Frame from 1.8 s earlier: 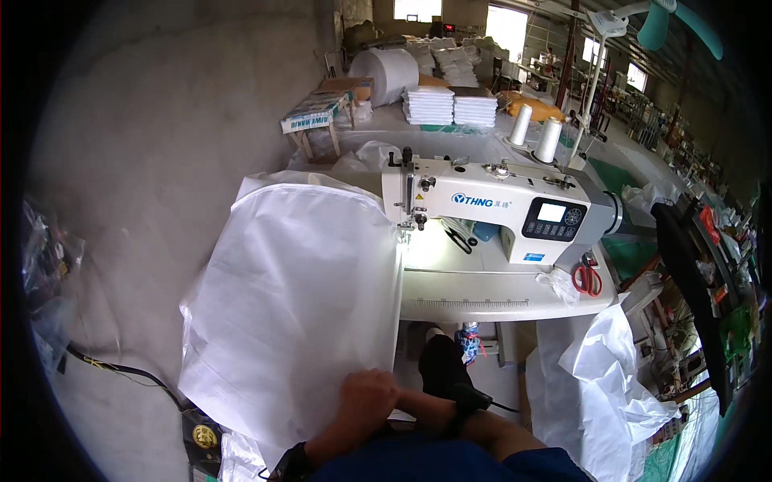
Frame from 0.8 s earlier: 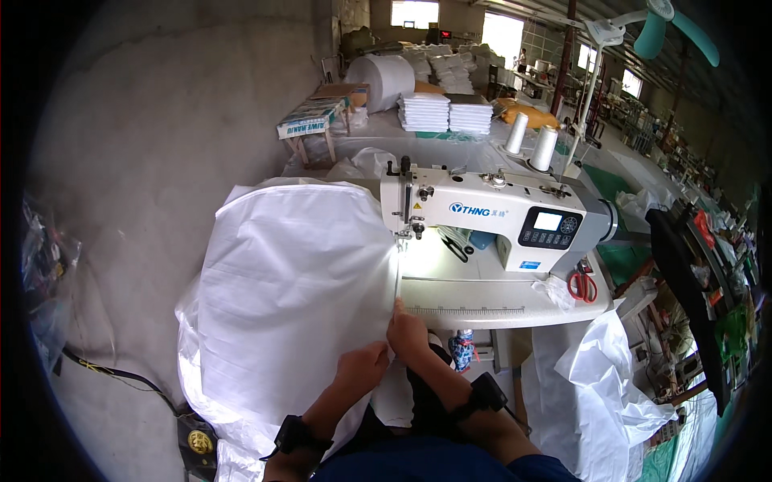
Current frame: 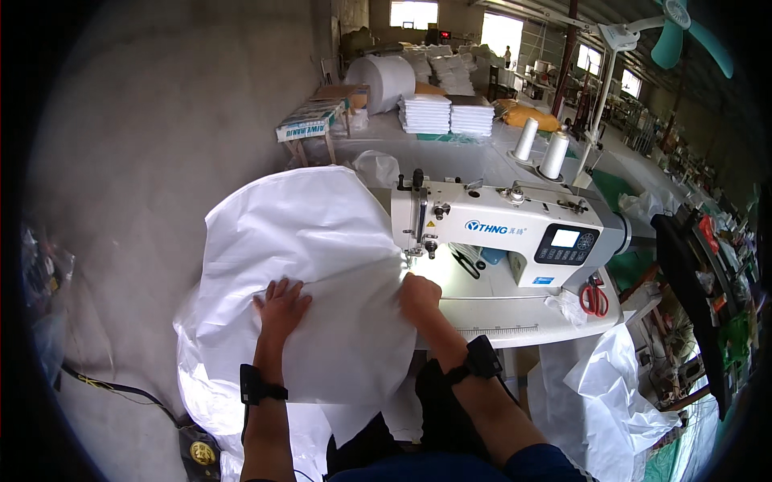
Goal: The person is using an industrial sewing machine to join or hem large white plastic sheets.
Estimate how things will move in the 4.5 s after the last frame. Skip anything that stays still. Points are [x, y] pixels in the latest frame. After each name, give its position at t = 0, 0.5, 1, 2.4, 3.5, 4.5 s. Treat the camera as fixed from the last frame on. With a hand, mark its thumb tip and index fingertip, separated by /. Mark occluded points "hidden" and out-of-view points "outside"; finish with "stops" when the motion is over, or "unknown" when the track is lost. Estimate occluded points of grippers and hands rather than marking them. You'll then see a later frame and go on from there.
large white plastic sheet bag: [308, 283] [311, 280] [311, 261] [300, 319] [282, 328] [248, 369]
left hand: [307, 302]/[298, 286] [321, 338]/[312, 330] [304, 285]/[312, 279] [333, 340]/[326, 323] [247, 396]/[245, 385] [307, 480]/[294, 452]
right hand: [405, 288]/[409, 287] [386, 380]/[375, 389] [315, 363]/[313, 362] [380, 438]/[371, 439] outside [322, 468]/[317, 463]

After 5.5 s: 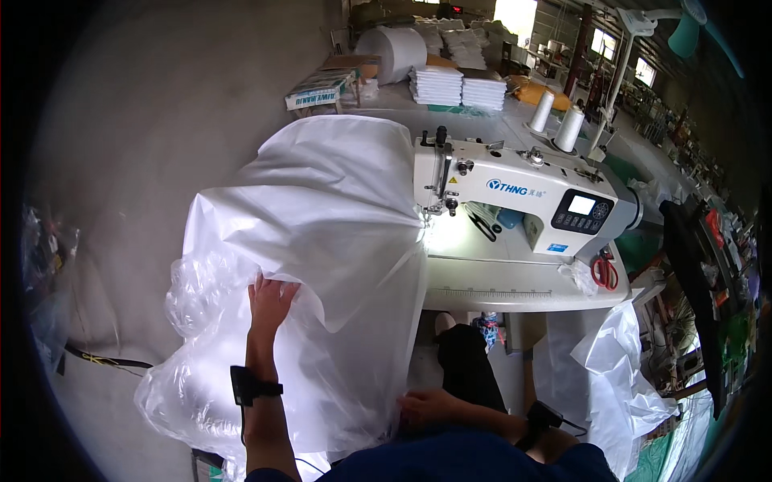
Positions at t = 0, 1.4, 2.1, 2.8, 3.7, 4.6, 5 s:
large white plastic sheet bag: [320, 271] [315, 280] [323, 276] [315, 265] [312, 278] [318, 250] [314, 255]
left hand: [290, 293]/[283, 279] [391, 375]/[391, 373] [400, 402]/[402, 383] [406, 366]/[396, 365] [402, 421]/[406, 412] [416, 335]/[414, 335] [393, 312]/[396, 298]
right hand: [398, 412]/[401, 411] [404, 368]/[417, 340] [400, 369]/[391, 369] [383, 414]/[379, 409] [414, 261]/[421, 249] [422, 292]/[430, 272] [422, 299]/[430, 275]

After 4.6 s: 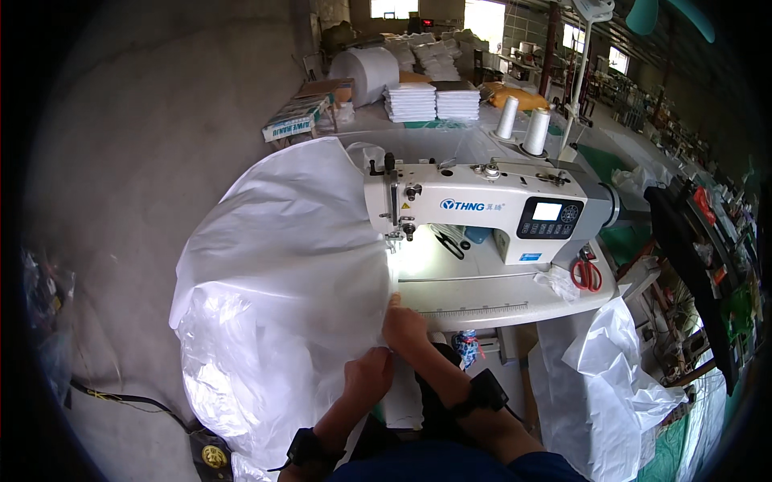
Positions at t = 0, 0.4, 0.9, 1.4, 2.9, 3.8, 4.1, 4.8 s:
large white plastic sheet bag: [289, 283] [285, 288] [287, 275] [284, 265] [255, 300] [286, 326] [272, 328] [294, 293]
left hand: [389, 358]/[387, 358] [363, 338]/[364, 324] [320, 288]/[310, 270] [326, 270]/[315, 251] [319, 422]/[320, 421] [222, 306]/[209, 298] [296, 317]/[287, 301] [304, 246]/[305, 232]
right hand: [395, 315]/[402, 294] [395, 323]/[401, 298] [391, 301]/[397, 282] [392, 274]/[396, 272] [375, 328]/[370, 343] [352, 396]/[345, 405] [373, 377]/[367, 376] [348, 463]/[338, 462]

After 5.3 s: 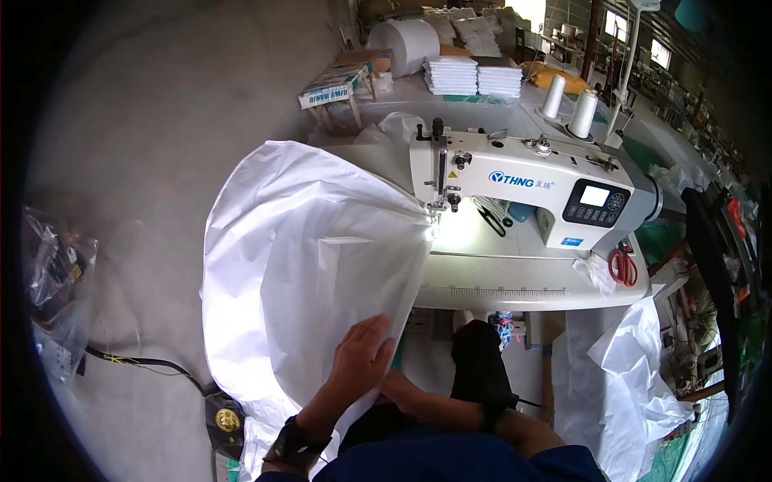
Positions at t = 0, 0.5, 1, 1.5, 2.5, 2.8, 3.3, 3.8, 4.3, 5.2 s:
large white plastic sheet bag: [311, 283] [305, 298] [306, 301] [302, 306] [314, 306] [310, 297] [308, 299] [311, 295] [322, 281] [307, 301]
left hand: [378, 335]/[373, 316] [329, 316]/[322, 309] [366, 402]/[360, 402] [353, 394]/[346, 387] [245, 230]/[245, 251] [308, 361]/[309, 352] [322, 341]/[325, 328] [316, 292]/[309, 283] [284, 261]/[278, 252] [307, 317]/[307, 297]
right hand: [363, 383]/[362, 381] [372, 401]/[379, 392] [368, 409]/[362, 395] [389, 383]/[381, 379] [346, 269]/[343, 272] [362, 393]/[356, 400] [355, 459]/[339, 446] [387, 397]/[396, 391] [408, 441]/[403, 432] [396, 383]/[390, 379]

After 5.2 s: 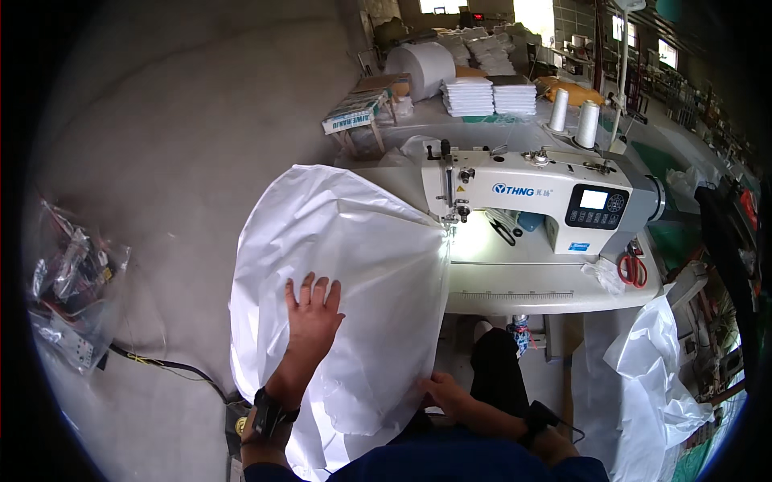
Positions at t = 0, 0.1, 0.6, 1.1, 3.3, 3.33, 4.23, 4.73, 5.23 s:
large white plastic sheet bag: [338, 301] [335, 307] [340, 308] [335, 299] [333, 312] [333, 312] [336, 288] [342, 274] [345, 275]
left hand: [337, 313]/[339, 295] [333, 316]/[336, 304] [414, 370]/[407, 366] [425, 378]/[416, 378] [439, 376]/[433, 376] [438, 377]/[432, 376] [406, 318]/[404, 308] [382, 279]/[376, 264] [374, 283]/[367, 269]
right hand: [417, 382]/[411, 379] [417, 383]/[412, 382] [418, 380]/[414, 381] [436, 376]/[437, 382] [445, 300]/[453, 281] [445, 304]/[452, 283] [446, 287]/[449, 279] [447, 258]/[448, 255] [426, 348]/[420, 348]

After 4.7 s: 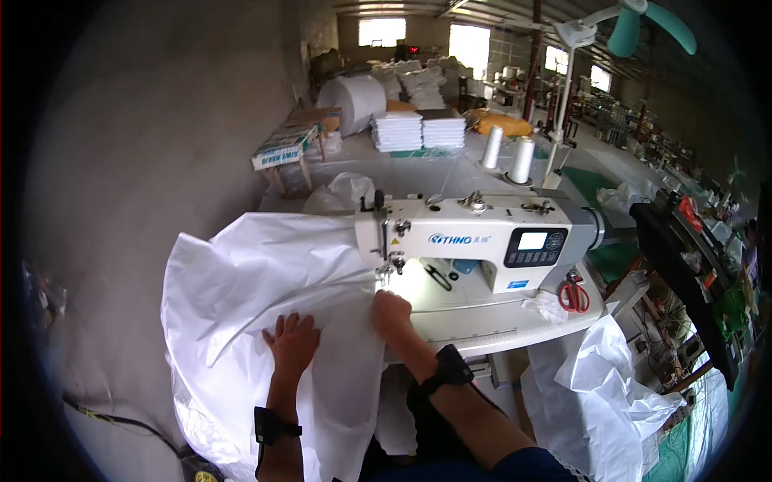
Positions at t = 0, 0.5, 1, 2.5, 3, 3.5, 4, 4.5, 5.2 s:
large white plastic sheet bag: [275, 331] [279, 332] [271, 319] [247, 326] [253, 339] [268, 333] [271, 346] [264, 362] [276, 367]
left hand: [317, 335]/[309, 320] [309, 340]/[300, 325] [277, 307]/[279, 293] [229, 314]/[230, 310] [289, 389]/[277, 368] [284, 322]/[282, 311] [239, 289]/[238, 287] [220, 300]/[228, 292] [335, 450]/[336, 443]
right hand: [380, 308]/[381, 305] [371, 399]/[365, 399] [288, 383]/[287, 375] [299, 466]/[277, 458] [341, 464]/[341, 471] [302, 421]/[307, 420] [381, 451]/[387, 455] [318, 309]/[317, 315] [346, 463]/[339, 468]

